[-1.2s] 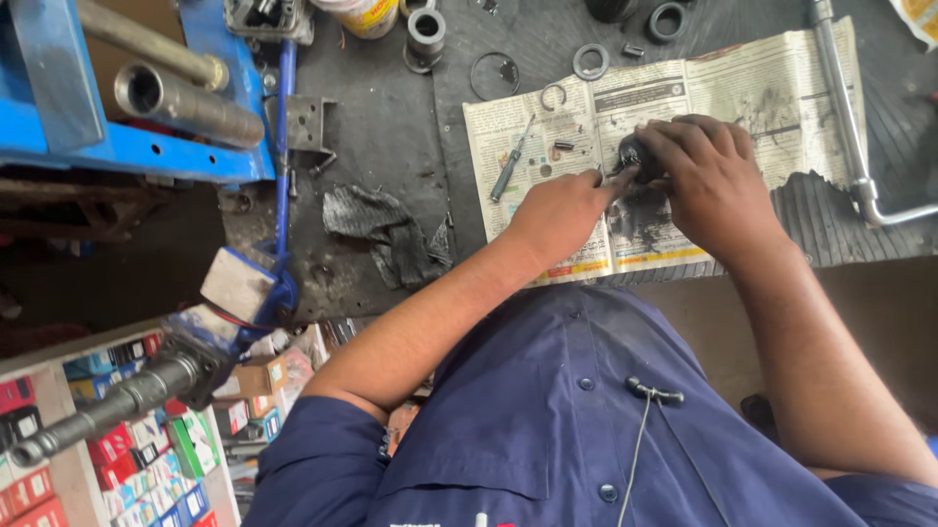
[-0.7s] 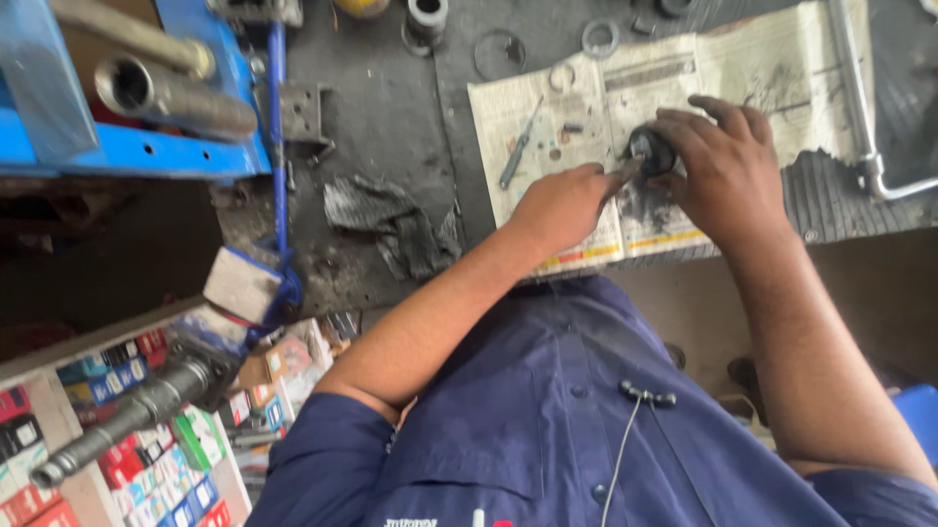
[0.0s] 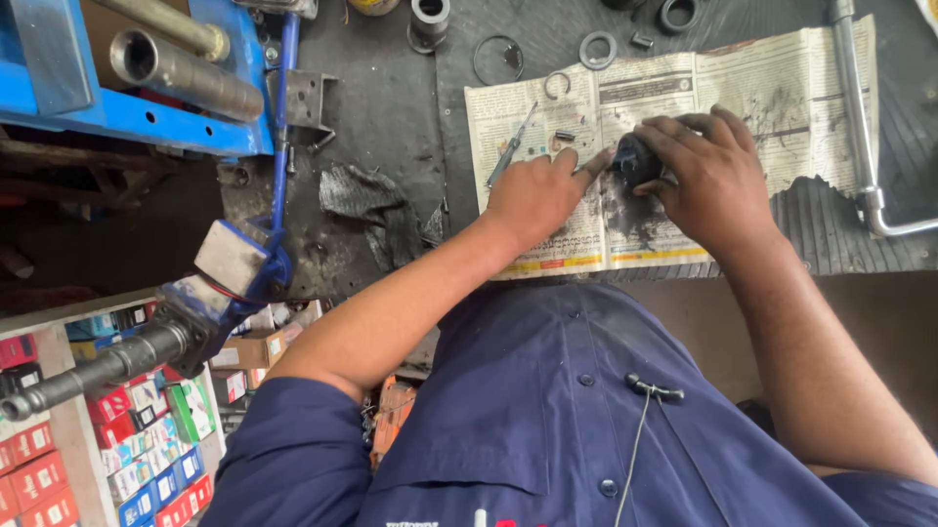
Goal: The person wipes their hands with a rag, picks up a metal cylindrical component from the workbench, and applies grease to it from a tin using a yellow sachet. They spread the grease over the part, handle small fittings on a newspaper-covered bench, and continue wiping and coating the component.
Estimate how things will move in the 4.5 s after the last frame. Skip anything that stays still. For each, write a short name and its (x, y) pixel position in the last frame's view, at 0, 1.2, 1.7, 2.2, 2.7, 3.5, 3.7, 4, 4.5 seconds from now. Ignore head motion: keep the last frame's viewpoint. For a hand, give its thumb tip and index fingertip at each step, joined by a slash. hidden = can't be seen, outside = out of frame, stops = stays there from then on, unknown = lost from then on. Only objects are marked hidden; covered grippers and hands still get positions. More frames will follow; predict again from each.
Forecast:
small pick tool with gray-green handle: (586, 167) (608, 192) (594, 176) (596, 186) (598, 195) hidden hidden hidden hidden
left hand: (565, 192)/(608, 157) (579, 210)/(616, 176) (575, 195)/(614, 154) (576, 192)/(606, 155) (585, 206)/(620, 172) (575, 177)/(591, 169) (570, 185)/(612, 162) (556, 186)/(594, 160) (580, 196)/(625, 160)
right hand: (646, 191)/(639, 129) (652, 190)/(640, 136) (657, 194)/(659, 141) (644, 187)/(636, 140) (643, 187)/(633, 136) (647, 188)/(634, 134) (647, 188)/(634, 134) (649, 192)/(633, 138) (645, 186)/(637, 127)

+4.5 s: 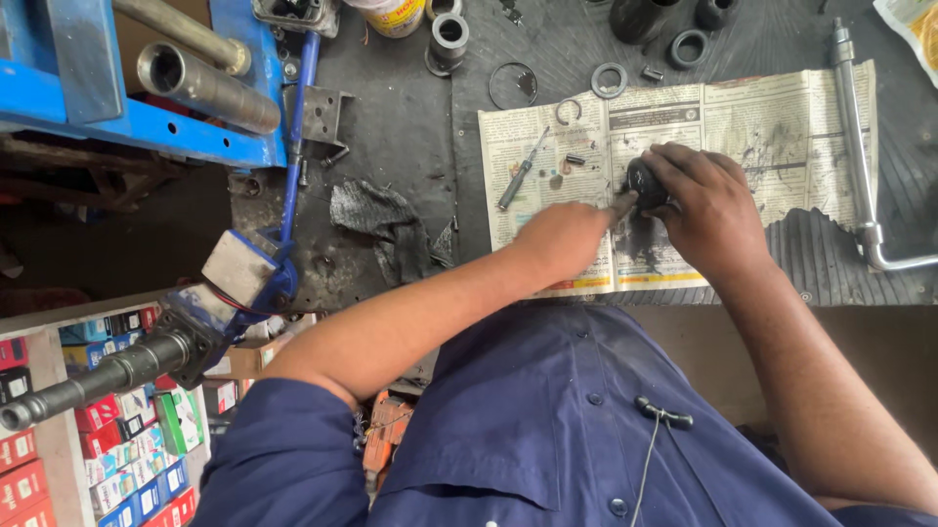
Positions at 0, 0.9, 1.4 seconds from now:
left hand: (589, 220)/(634, 187) (587, 210)/(620, 176) (581, 201)/(620, 165)
right hand: (654, 213)/(648, 157) (653, 213)/(646, 179) (661, 204)/(651, 162)

